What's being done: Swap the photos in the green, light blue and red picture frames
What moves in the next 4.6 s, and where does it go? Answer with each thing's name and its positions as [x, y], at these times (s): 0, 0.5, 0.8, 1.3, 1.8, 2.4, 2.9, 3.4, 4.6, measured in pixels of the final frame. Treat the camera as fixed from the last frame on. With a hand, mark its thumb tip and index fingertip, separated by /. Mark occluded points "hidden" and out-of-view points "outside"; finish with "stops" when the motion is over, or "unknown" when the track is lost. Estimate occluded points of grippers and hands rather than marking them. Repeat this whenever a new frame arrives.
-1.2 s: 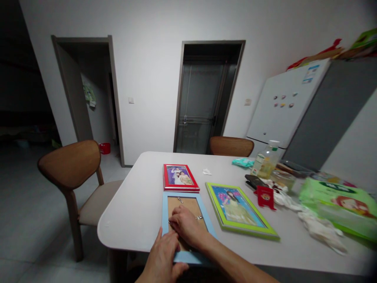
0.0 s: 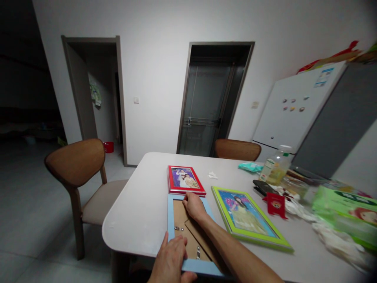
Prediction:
light blue picture frame: [191, 231] [195, 229] [209, 199] [250, 203] [246, 208] stops
red picture frame: [185, 178] [185, 178] [185, 178] [185, 178] [185, 178] [187, 178] [186, 190] [195, 213] [196, 228]
brown backing board with stand: hidden hidden hidden hidden hidden hidden hidden [196, 212] [197, 226]
purple wedding photo with cream paper insert: [185, 178] [185, 178] [185, 178] [185, 178] [185, 178] [186, 177] [185, 189] hidden hidden
left hand: [190, 280]/[191, 246] [195, 264]/[200, 250] [216, 228]/[213, 226] [235, 212]/[228, 195] [230, 204]/[228, 201] [190, 200]/[187, 197] [191, 198]/[190, 196] [197, 245]/[213, 227] [195, 276]/[190, 245]
right hand: [186, 201]/[185, 201] [200, 201]/[198, 202] [214, 217]/[204, 215] [264, 205]/[262, 196] [267, 208]/[261, 203] [189, 193]/[186, 188] [191, 212]/[187, 204] [222, 207]/[218, 191] unknown

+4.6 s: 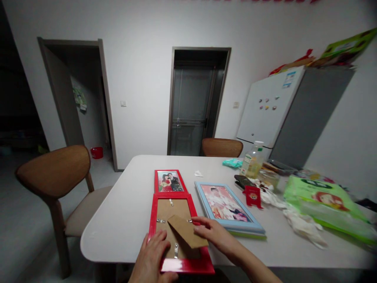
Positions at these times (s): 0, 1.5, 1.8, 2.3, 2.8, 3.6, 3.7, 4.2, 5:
brown backing board with stand: [177, 226] [173, 225] [174, 227] [172, 229] [173, 230] [175, 224] [172, 220] [133, 228] [133, 229]
left hand: [174, 276]/[171, 246] [171, 276]/[174, 247] [170, 278]/[173, 251] [172, 280]/[174, 256] [173, 280]/[173, 257] [169, 259]/[162, 226] [162, 240]/[158, 219] [122, 233]/[124, 224] [122, 234]/[123, 220]

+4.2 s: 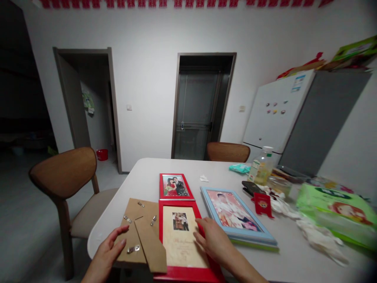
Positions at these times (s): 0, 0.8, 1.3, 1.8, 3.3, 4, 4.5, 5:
red picture frame: [184, 237] [179, 239] [188, 233] [192, 232] [187, 239] stops
brown backing board with stand: [140, 231] [139, 232] [132, 231] stops
purple wedding photo with cream paper insert: [182, 235] [178, 237] [186, 230] [176, 205] [158, 234] [168, 217] [195, 229] [189, 233]
left hand: [129, 236]/[131, 227] [128, 237]/[129, 223] [194, 279]/[194, 242] [176, 229]/[181, 208] [153, 267]/[159, 241] [161, 222]/[161, 215] [170, 241]/[167, 225] [178, 277]/[180, 248]
right hand: [196, 230]/[194, 222] [199, 229]/[201, 208] [203, 221]/[203, 204] [201, 216]/[203, 200] [174, 232]/[171, 213] [181, 211]/[176, 209] [201, 212]/[194, 207] [195, 216]/[190, 215]

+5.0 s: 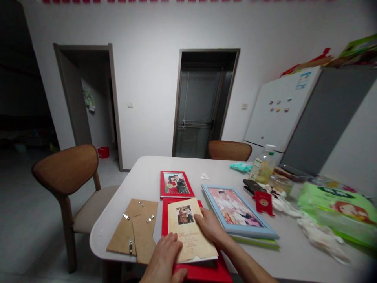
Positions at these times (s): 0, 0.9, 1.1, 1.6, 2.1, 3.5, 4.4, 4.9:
brown backing board with stand: [134, 227] [137, 227] [137, 226] [140, 220] [186, 230] [184, 228] stops
left hand: [178, 271]/[181, 244] [140, 250]/[141, 231] [126, 260]/[135, 238] [138, 248]/[138, 226] [185, 265]/[186, 239] outside/[184, 244] stops
right hand: [196, 214]/[191, 212] [164, 233]/[164, 221] [134, 265]/[141, 241] [158, 243]/[150, 226] [211, 256]/[199, 236] [192, 226]/[191, 226] [192, 257]/[184, 260] [186, 252]/[181, 252]

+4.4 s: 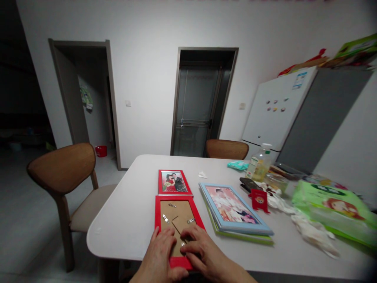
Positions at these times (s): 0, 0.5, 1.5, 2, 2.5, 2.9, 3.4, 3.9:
left hand: [185, 279]/[180, 245] [185, 279]/[180, 244] [187, 279]/[181, 249] [182, 279]/[176, 261] [182, 282]/[172, 262] [178, 280]/[173, 261] [176, 277]/[170, 261] [177, 277]/[176, 248]
right hand: [189, 254]/[181, 257] [183, 250]/[178, 249] [169, 224]/[167, 227] [167, 216]/[165, 212] [163, 219]/[164, 223] [170, 203]/[172, 205] [180, 230]/[174, 231] [190, 259]/[176, 259]

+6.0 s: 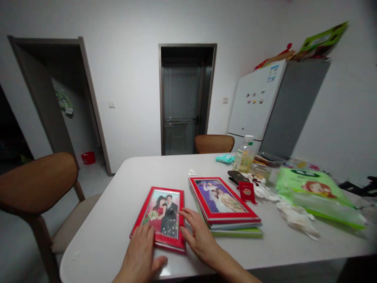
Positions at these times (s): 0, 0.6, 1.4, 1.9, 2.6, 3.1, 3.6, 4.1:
red picture frame: [162, 215] [168, 201] [164, 222] [167, 227] stops
left hand: [164, 255]/[160, 228] [154, 234]/[159, 213] [143, 258]/[137, 235] [153, 271]/[156, 251] [154, 273]/[156, 248] [154, 272]/[155, 242] stops
right hand: [183, 227]/[178, 212] [179, 216]/[178, 200] [169, 238]/[162, 228] [171, 251]/[160, 244] [182, 225]/[176, 228] [181, 218]/[177, 221] [153, 222]/[154, 227] [159, 209]/[160, 209]

